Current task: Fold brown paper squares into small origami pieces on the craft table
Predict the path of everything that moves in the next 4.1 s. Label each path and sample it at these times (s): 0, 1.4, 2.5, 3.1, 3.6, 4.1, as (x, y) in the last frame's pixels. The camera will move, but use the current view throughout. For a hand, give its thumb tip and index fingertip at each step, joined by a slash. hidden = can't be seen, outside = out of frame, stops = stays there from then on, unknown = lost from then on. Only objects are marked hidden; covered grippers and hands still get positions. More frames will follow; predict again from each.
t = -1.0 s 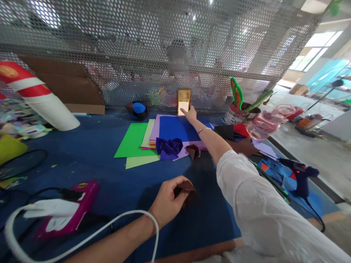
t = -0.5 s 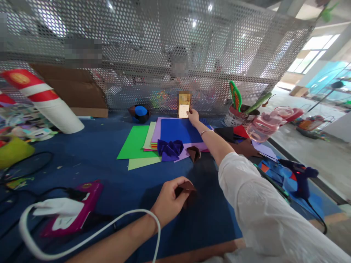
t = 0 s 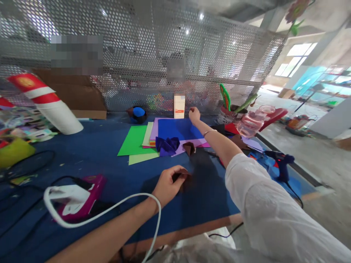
small brown origami piece: (183, 176) (179, 169) stops
left hand: (188, 176)/(189, 178) (187, 167)/(182, 168) (185, 168)/(182, 167) (186, 171)/(179, 171) (182, 167)/(178, 171) (187, 173)/(183, 168)

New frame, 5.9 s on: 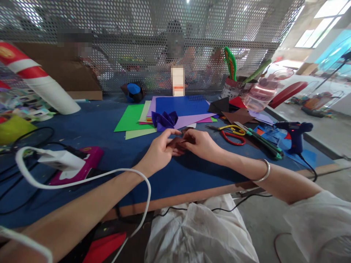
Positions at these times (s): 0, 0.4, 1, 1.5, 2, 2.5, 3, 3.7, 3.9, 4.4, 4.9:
small brown origami piece: (178, 144) (177, 136) (180, 129) (180, 130) (176, 138) (177, 138) (179, 142) (180, 138) (179, 136) (179, 129) (179, 124)
left hand: (183, 145)/(181, 136) (182, 139)/(176, 149) (175, 134)/(173, 143) (178, 134)/(175, 141) (180, 139)/(179, 143) (178, 138)/(178, 141) (177, 143)/(179, 145) (177, 139)/(178, 147) (177, 136)/(176, 145) (177, 132)/(174, 143) (173, 130)/(173, 141)
right hand: (184, 144)/(185, 143) (182, 137)/(184, 144) (186, 134)/(184, 137) (186, 136)/(182, 137) (183, 145)/(173, 134) (182, 142)/(187, 150) (183, 144)/(185, 153) (181, 141)/(186, 150) (183, 140)/(187, 148) (186, 133)/(192, 144) (189, 126)/(191, 141)

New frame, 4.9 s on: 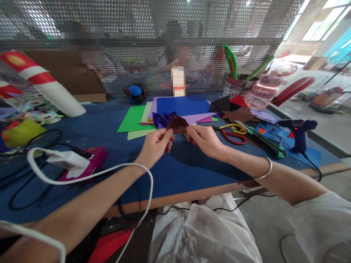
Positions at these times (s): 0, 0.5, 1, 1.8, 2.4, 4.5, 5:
small brown origami piece: (178, 124) (180, 129) (181, 134) (181, 141) (183, 121) (179, 119) (179, 119)
stack of black folded papers: (219, 104) (219, 104) (219, 104) (219, 104) (219, 104) (186, 149) (185, 149)
bunch of blue paper triangles: hidden hidden hidden hidden hidden (219, 92) (202, 104)
left hand: (172, 131)/(173, 141) (173, 133)/(172, 143) (176, 137)/(171, 147) (179, 144)/(172, 151) (176, 140)/(173, 142) (180, 137)/(173, 144) (179, 135)/(174, 144)
right hand: (188, 126)/(191, 141) (189, 127)/(192, 132) (190, 133)/(192, 140) (189, 141)/(182, 139) (191, 116)/(190, 107) (222, 88)/(225, 87) (203, 101)/(203, 109)

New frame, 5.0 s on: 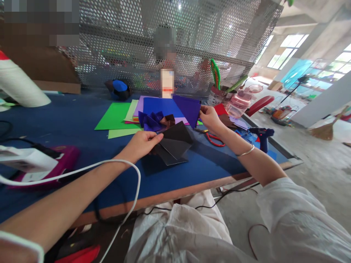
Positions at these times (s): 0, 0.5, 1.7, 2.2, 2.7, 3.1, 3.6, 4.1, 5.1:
stack of black folded papers: (172, 149) (172, 151) (171, 159) stops
bunch of blue paper triangles: (189, 109) hidden (173, 130) (170, 132) (162, 123) (162, 121) (166, 119) stops
black paper triangle: (180, 132) (181, 130) (176, 125) (178, 129) (201, 105) (187, 116) (176, 134) stops
left hand: (167, 136)/(161, 145) (168, 136)/(161, 146) (163, 124)/(159, 118) (166, 135)/(160, 130) (150, 124)/(148, 121) stops

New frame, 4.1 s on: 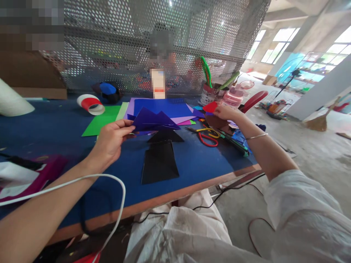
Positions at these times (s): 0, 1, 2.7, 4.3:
right hand: (212, 117)/(212, 112) (211, 105)/(213, 101) (206, 110)/(208, 108) (223, 113)/(221, 112)

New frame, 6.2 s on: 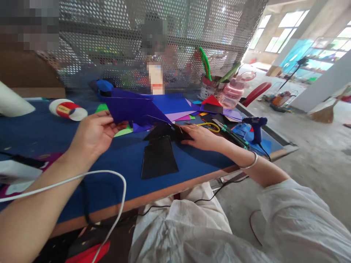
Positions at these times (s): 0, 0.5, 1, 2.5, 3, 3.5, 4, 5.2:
stack of black folded papers: (160, 159) (160, 159) (160, 159) (181, 131) (174, 146) (175, 151) stops
bunch of blue paper triangles: (134, 110) (108, 92) (109, 93) (115, 93) (117, 96) (119, 97) (118, 96) (101, 90)
brown folded paper sheets: (183, 133) (180, 112) (170, 117) hidden (178, 120) stops
black folded paper square: (212, 109) (212, 109) (212, 109) (212, 109) (212, 109) (212, 109) (207, 108) (162, 148)
left hand: (117, 119)/(119, 110) (97, 111)/(92, 103) (97, 111)/(92, 102) (107, 113)/(102, 106) (111, 116)/(103, 109) (111, 116)/(104, 107) (111, 116)/(103, 106) (105, 113)/(97, 104)
right hand: (182, 142)/(176, 127) (189, 121)/(185, 117) (181, 121)/(174, 112) (190, 130)/(181, 122) (171, 137)/(172, 134) (171, 137)/(169, 137) (204, 114)/(209, 110) (180, 163)/(182, 163)

